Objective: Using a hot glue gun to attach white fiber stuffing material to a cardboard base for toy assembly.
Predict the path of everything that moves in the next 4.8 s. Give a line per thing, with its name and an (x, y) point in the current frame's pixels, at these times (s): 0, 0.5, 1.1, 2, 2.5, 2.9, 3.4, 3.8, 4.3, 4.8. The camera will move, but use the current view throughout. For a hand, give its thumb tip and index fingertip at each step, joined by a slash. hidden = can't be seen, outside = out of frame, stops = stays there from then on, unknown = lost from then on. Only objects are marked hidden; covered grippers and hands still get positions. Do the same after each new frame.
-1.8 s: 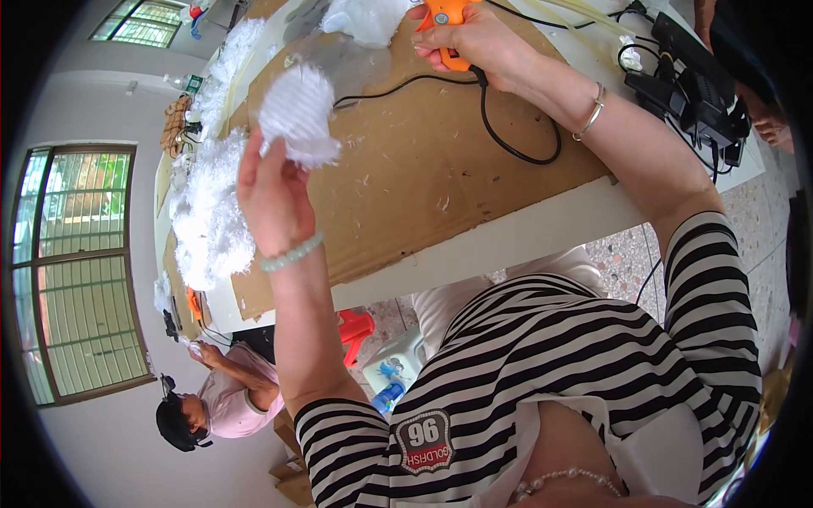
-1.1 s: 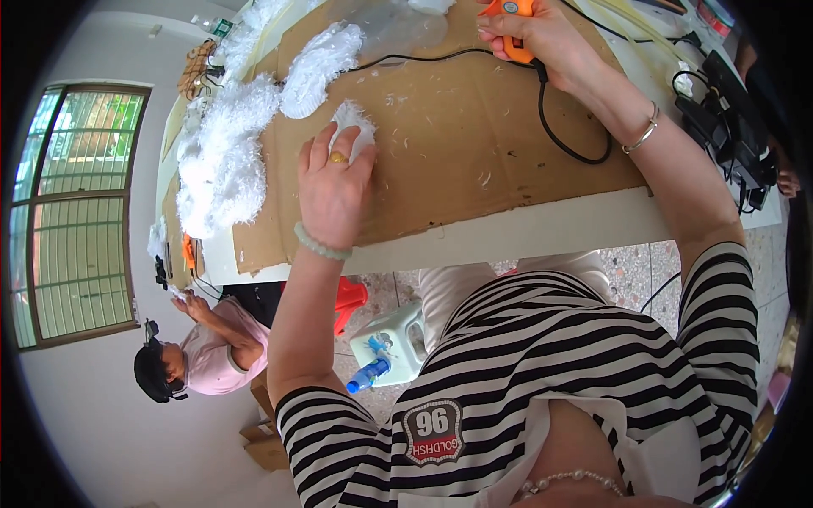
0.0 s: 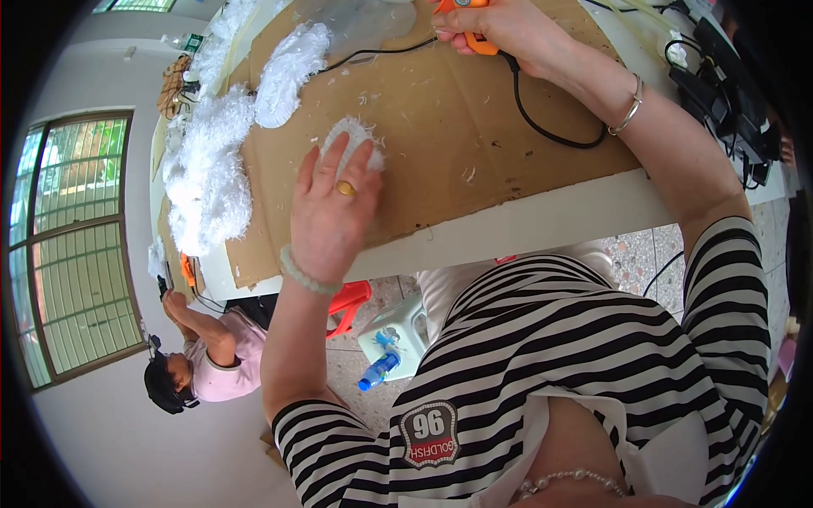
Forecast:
orange hot glue gun: (475, 13) outside outside outside (441, 48) (401, 98) (407, 68) (406, 67) (419, 62) (442, 6)
white fluffy wing-shaped fabric piece: (353, 145) (242, 142) (308, 149) (352, 96) (407, 152) (405, 152) (412, 149) (413, 160) (406, 159) (393, 153)
left hand: (361, 190)/(367, 169) (211, 156)/(212, 143) (265, 136)/(265, 126) (327, 146)/(315, 126) (359, 215)/(360, 184) (383, 183)/(395, 155) (400, 178)/(398, 152) (418, 199)/(402, 161) (218, 272)/(220, 257) (316, 214)/(306, 190)
right hand: (438, 22)/outside (448, 30)/(438, 16) (426, 44)/(420, 22) (397, 39)/(383, 7) (475, 82)/(448, 66) (427, 125)/(392, 92) (425, 117)/(408, 90) (413, 129)/(412, 119) (424, 121)/(410, 101) (425, 64)/(406, 32)

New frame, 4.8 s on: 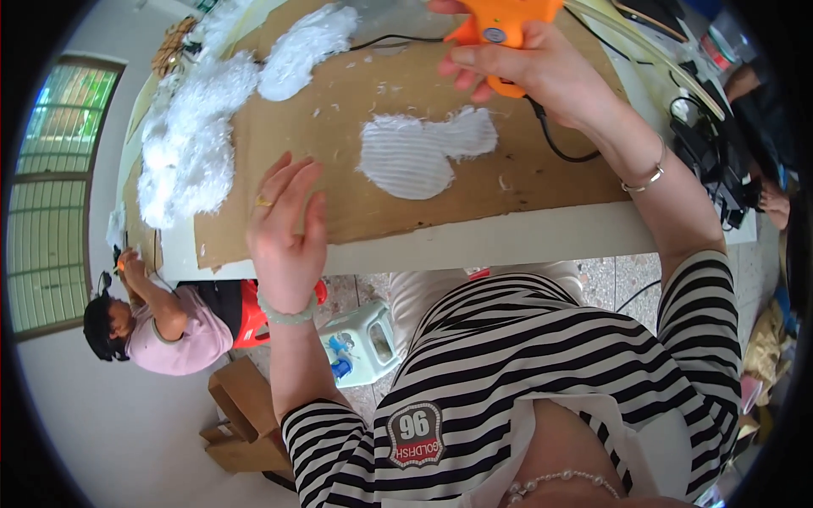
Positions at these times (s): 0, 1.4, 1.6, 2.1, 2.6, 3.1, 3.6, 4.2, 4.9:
orange hot glue gun: (504, 18) outside outside outside outside (508, 0) (521, 17) (522, 23) (474, 36)
white fluffy wing-shaped fabric piece: (417, 152) (417, 152) (417, 152) (417, 152) (417, 152) (417, 152) (417, 152) (417, 152) (411, 135)
clear plastic wing cutout: hidden hidden hidden hidden hidden (378, 5) (347, 92) (414, 103) (450, 215)
left hand: (314, 193)/(311, 163) (665, 449)/(712, 410) (647, 454)/(678, 407) (348, 20)/(334, 21) (398, 38)/(366, 28) outside (312, 78)/(324, 76) (372, 94)/(379, 96) (414, 193)/(426, 194)
right hand: (474, 64)/(460, 30) (491, 11)/outside (489, 14)/outside (484, 19)/(480, 2) (478, 24)/(472, 9) (480, 25)/(474, 11) (487, 30)/(485, 8) (491, 37)/(488, 14) (459, 82)/(443, 60)

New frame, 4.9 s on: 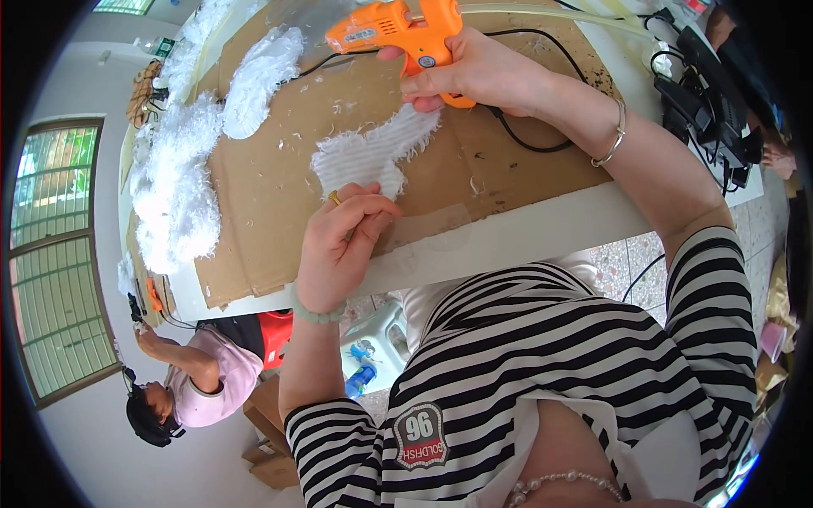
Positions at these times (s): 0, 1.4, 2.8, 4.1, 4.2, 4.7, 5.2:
orange hot glue gun: (413, 33) (432, 13) (407, 46) (410, 50) (411, 50) (402, 61) (400, 62)
white fluffy wing-shaped fabric piece: (371, 152) (387, 157) (372, 164) (372, 165) (372, 165) (367, 161) (367, 155)
clear plastic wing cutout: (424, 229) (378, 135) (356, 157) (403, 251) stops
left hand: (384, 213)/(396, 212) (354, 135)/(355, 130) (327, 180)/(314, 161) (336, 194)/(329, 182) (372, 209)/(363, 192) (419, 226)/(402, 193) (404, 211)/(398, 185)
right hand: (406, 88)/(389, 65) (403, 40)/(392, 21) (400, 104)/(383, 79) (396, 101)/(382, 77) (396, 101)/(381, 76) (396, 116)/(378, 95) (397, 117)/(378, 95)

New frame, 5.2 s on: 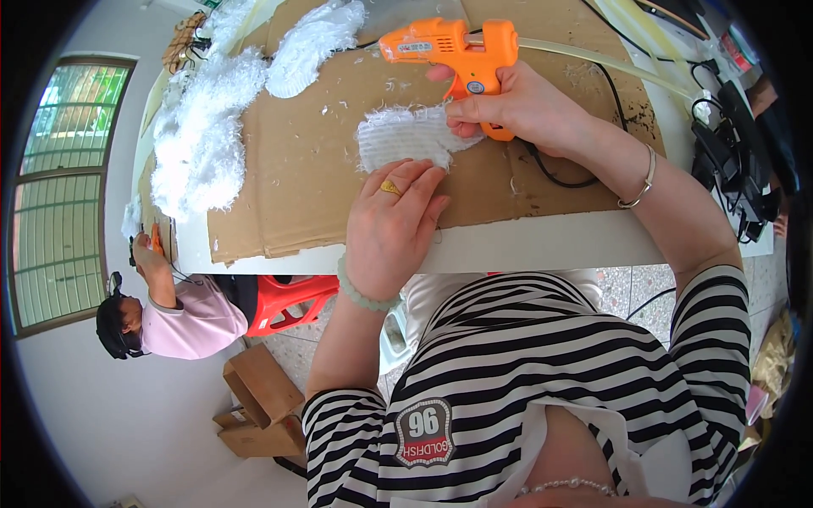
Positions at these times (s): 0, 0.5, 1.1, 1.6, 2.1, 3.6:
orange hot glue gun: (464, 55) (468, 42) (459, 73) (453, 102) (444, 105) (470, 90)
left hand: (438, 198)/(438, 171) (419, 190)/(423, 173) (406, 179)/(414, 174) (430, 191)/(427, 178) stops
right hand: (452, 105)/(434, 81) (470, 104)/(448, 76) (488, 126)/(463, 95) (475, 148)/(472, 117) (467, 137)/(465, 109) (497, 123)/(497, 94)

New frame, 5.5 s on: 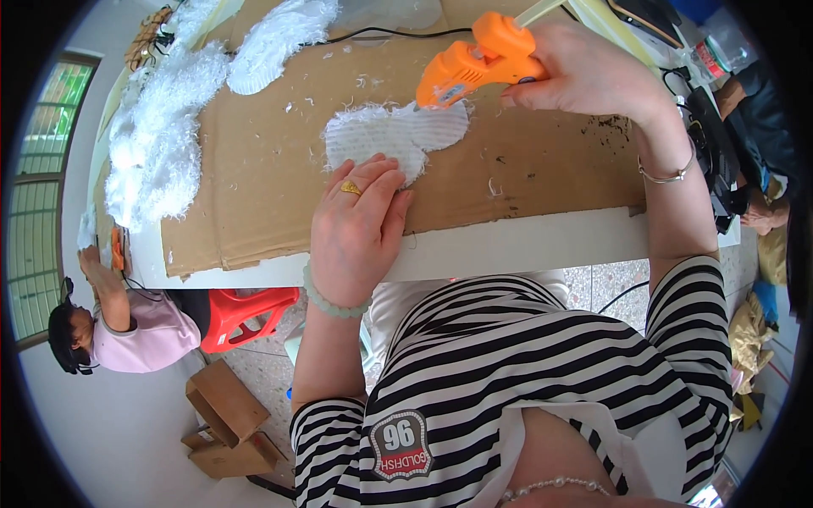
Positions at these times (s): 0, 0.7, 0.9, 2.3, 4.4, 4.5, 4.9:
orange hot glue gun: (480, 63) (466, 77) (467, 74) (504, 60) (455, 82) (454, 82) (499, 49)
right hand: (515, 95)/(513, 66) (498, 103)/(489, 70) (502, 101)/(490, 71) (540, 80)/(522, 50) (495, 101)/(493, 79) (495, 99)/(491, 75) (539, 82)/(516, 49)

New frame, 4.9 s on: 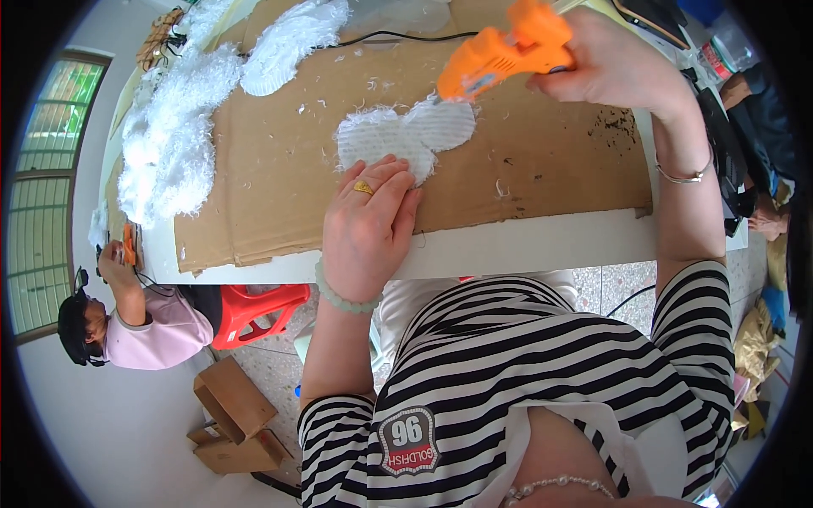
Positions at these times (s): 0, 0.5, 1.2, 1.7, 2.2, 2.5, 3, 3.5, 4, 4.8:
orange hot glue gun: (508, 53) (456, 67) (452, 76) (453, 76) (455, 75) (456, 74) (457, 73) (500, 34) (492, 45) (503, 40)
white fluffy wing-shaped fabric piece: (398, 138) (391, 140) (402, 147) (402, 147) (402, 147) (402, 147) (402, 147) (402, 147) (402, 147) (433, 131)
clear plastic wing cutout: hidden hidden (377, 122) (393, 129) (399, 131) (400, 128) (401, 130) (413, 124) (413, 124) (435, 119)
left hand: (411, 189)/(410, 178) (418, 197)/(416, 177) (342, 110)/(339, 104) (350, 131)/(359, 125) (353, 134)/(388, 100) (332, 143)/(355, 113) (348, 155)/(380, 117) (363, 137)/(383, 92) (396, 142)/(389, 85) (420, 158)/(431, 116)
right hand: (547, 85)/(524, 53) (430, 99)/(418, 101) (427, 101)/(413, 105) (425, 107)/(415, 109) (429, 104)/(415, 107) (428, 102)/(418, 107) (431, 100)/(418, 104) (465, 51)/(449, 59) (455, 68)/(447, 76) (466, 51)/(457, 61)

